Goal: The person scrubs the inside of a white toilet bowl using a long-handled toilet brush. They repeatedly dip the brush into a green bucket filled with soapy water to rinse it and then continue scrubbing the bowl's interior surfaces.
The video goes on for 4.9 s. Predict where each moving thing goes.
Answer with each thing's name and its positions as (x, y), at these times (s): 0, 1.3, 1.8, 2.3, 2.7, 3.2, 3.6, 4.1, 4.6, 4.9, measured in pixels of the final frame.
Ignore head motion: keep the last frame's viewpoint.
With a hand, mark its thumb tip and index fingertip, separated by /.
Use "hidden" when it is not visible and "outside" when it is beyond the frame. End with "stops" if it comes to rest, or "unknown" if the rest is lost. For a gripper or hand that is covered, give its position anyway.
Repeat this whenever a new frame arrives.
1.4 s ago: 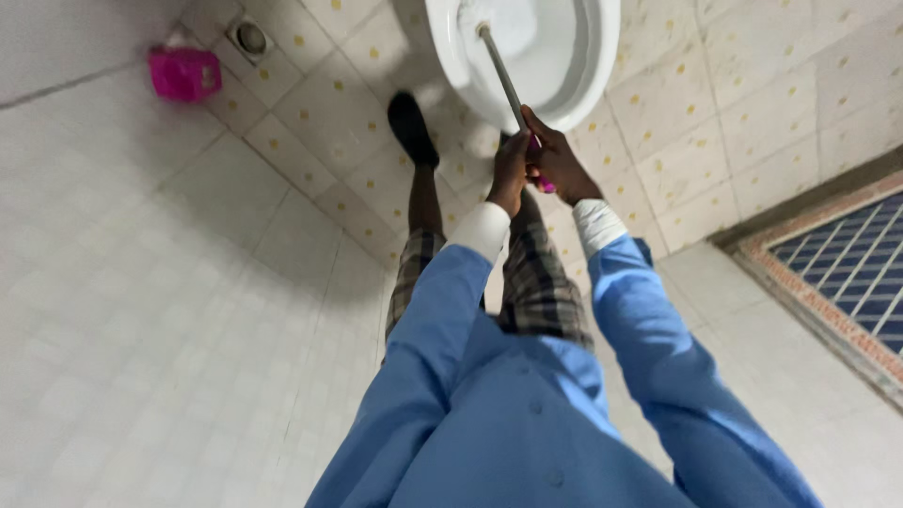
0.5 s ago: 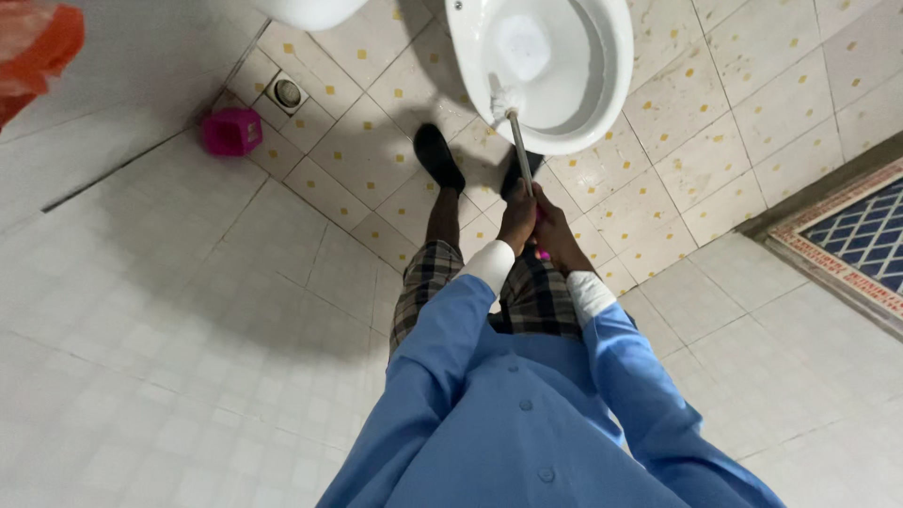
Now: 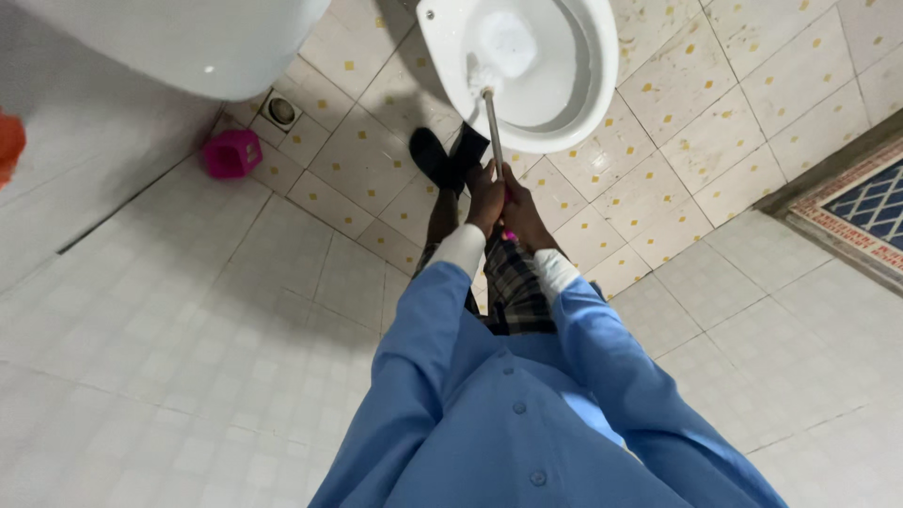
toilet brush with pink grip: (497, 147) (483, 120) (478, 110) (484, 100) (467, 126) (448, 105) (487, 91) (516, 132) (512, 122) (508, 162)
left hand: (498, 172)/(490, 154) (482, 156)/(478, 137) (477, 152)/(474, 132) (479, 143)/(477, 125) (470, 171)/(466, 152) (440, 167)/(436, 137) (461, 141)/(465, 109) (485, 171)/(492, 144) (481, 158)/(488, 134) (476, 184)/(485, 167)
right hand: (502, 206)/(501, 164) (487, 166)/(487, 137) (479, 153)/(475, 135) (483, 147)/(486, 124) (469, 175)/(475, 145) (452, 156)/(446, 130) (464, 140)/(469, 121) (498, 165)/(502, 145) (481, 163)/(499, 147) (485, 190)/(491, 172)

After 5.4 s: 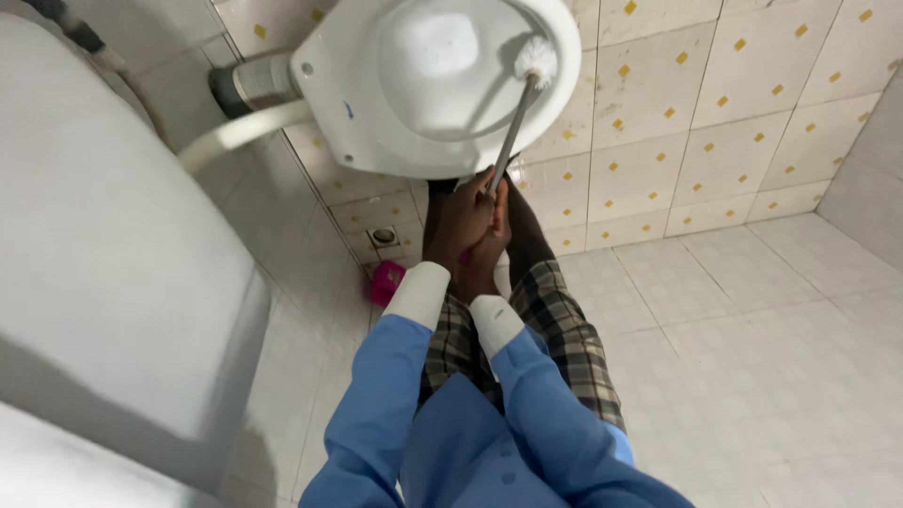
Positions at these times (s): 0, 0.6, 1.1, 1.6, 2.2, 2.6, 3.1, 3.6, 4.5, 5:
toilet brush with pink grip: (508, 145) (441, 118) (467, 127) (479, 125) (489, 120) (456, 150) (470, 160) (456, 178) (403, 146) (503, 107)
left hand: (487, 190)/(490, 163) (450, 190)/(441, 160) (461, 165)/(455, 133) (479, 161)/(473, 134) (489, 151)/(487, 142) (464, 179)/(469, 166) (468, 186)/(471, 179) (457, 207)/(456, 191) (425, 192)/(425, 181) (520, 172)/(504, 150)
right hand: (489, 200)/(487, 177) (455, 202)/(461, 165) (469, 179)/(470, 153) (486, 171)/(484, 150) (496, 165)/(483, 133) (465, 195)/(456, 163) (469, 203)/(467, 181) (465, 219)/(457, 202) (431, 194)/(419, 173) (514, 177)/(512, 145)

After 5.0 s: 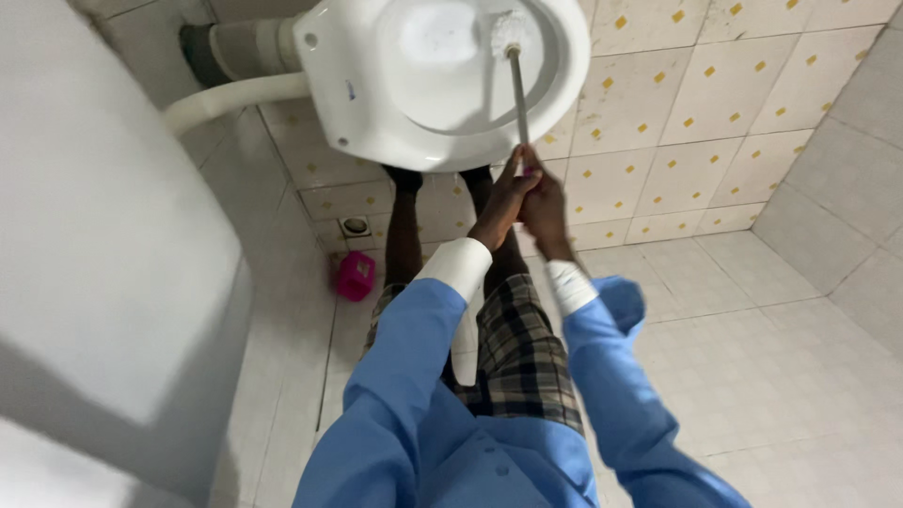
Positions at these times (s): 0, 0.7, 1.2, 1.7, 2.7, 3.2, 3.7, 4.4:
toilet brush with pink grip: (521, 113) (509, 152) (437, 168) (475, 131) (474, 116) (508, 126) (528, 97) (564, 108)
left hand: (532, 179)/(515, 155) (508, 187)/(505, 173) (440, 199)/(433, 182) (473, 175)/(469, 151) (492, 146)/(481, 130) (530, 160)/(527, 151) (542, 124)/(539, 127) (580, 130)/(572, 116)
right hand: (527, 185)/(526, 152) (513, 210)/(515, 177) (454, 208)/(446, 189) (480, 189)/(480, 160) (489, 152)/(478, 140) (529, 161)/(521, 155) (553, 125)/(549, 125) (587, 129)/(579, 128)

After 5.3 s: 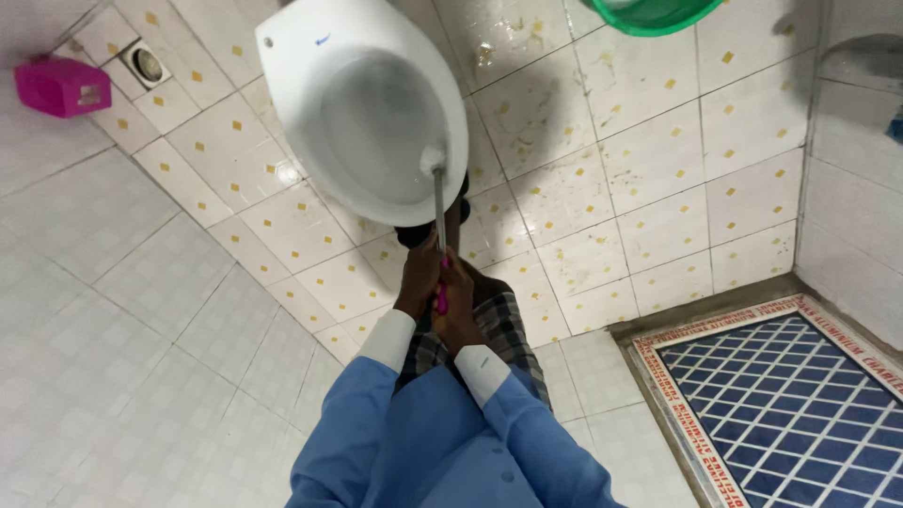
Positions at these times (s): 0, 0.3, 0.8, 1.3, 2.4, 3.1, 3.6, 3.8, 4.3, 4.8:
toilet brush with pink grip: (440, 226) (446, 181) (475, 190) (505, 146) (491, 68) (470, 90) (493, 94) (503, 109) (564, 134) (755, 61)
left hand: (436, 251)/(441, 231) (449, 209)/(444, 190) (482, 217)/(477, 202) (523, 176)/(509, 161) (510, 90)/(495, 79) (511, 122)/(493, 114) (528, 125)/(519, 116) (550, 146)/(556, 138) (575, 162)/(583, 154) (788, 104)/(763, 100)
right hand: (441, 263)/(439, 246) (454, 210)/(448, 204) (491, 225)/(488, 210) (535, 181)/(525, 167) (518, 93)/(509, 80) (522, 126)/(504, 114) (545, 133)/(526, 114) (564, 152)/(544, 135) (623, 157)/(602, 135) outside

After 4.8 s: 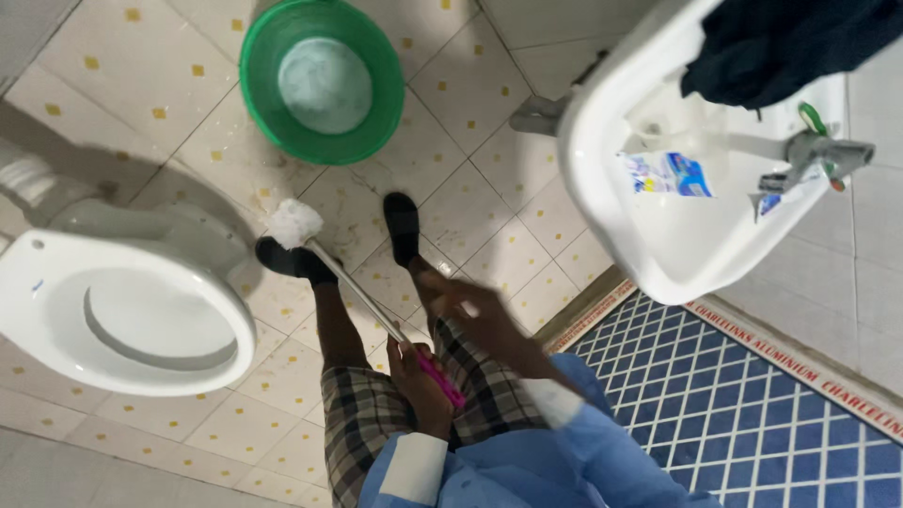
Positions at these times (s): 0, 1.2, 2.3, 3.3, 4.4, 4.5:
toilet brush with pink grip: (370, 303) (358, 288) (251, 267) (240, 257) (276, 265) (276, 266)
clear plastic cup: (680, 127) (756, 122) (244, 80) (253, 91) (215, 116) (210, 109)
left hand: (403, 343)/(396, 328) (393, 319)/(392, 307) (292, 285)/(295, 276) (274, 275)/(282, 263) (315, 289)/(310, 280) (315, 289)/(312, 280)
right hand: (443, 309)/(434, 295) (680, 116)/(696, 106) (227, 97)/(208, 78) (244, 120)/(209, 95) (217, 101)/(201, 85) (215, 95)/(198, 78)

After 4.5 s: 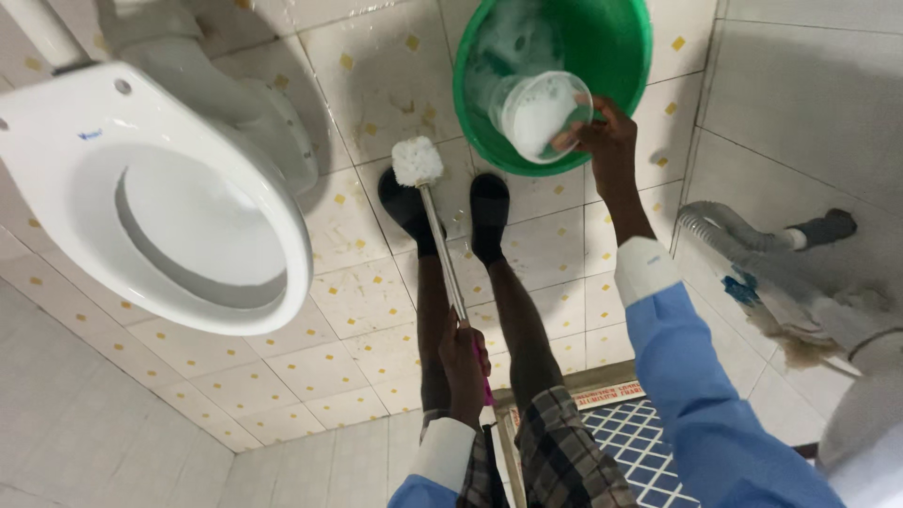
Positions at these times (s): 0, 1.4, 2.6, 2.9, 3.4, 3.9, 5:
toilet brush with pink grip: (447, 268) (498, 265) (504, 278) (507, 281) (476, 274) (424, 212) (178, 123)
clear plastic cup: (543, 116) outside (665, 482) (664, 489) (709, 460) (709, 460) hidden
left hand: (463, 324)/(459, 305) (467, 310)/(470, 297) (480, 320)/(480, 300) (480, 325)/(481, 308) (457, 328)/(457, 302) (423, 270)/(435, 254) (214, 161)/(237, 157)
right hand: (577, 128)/(578, 100) outside outside/(660, 501) outside/(658, 506) (624, 501)/(602, 497) (433, 307)/(436, 276) (251, 172)/(248, 179)

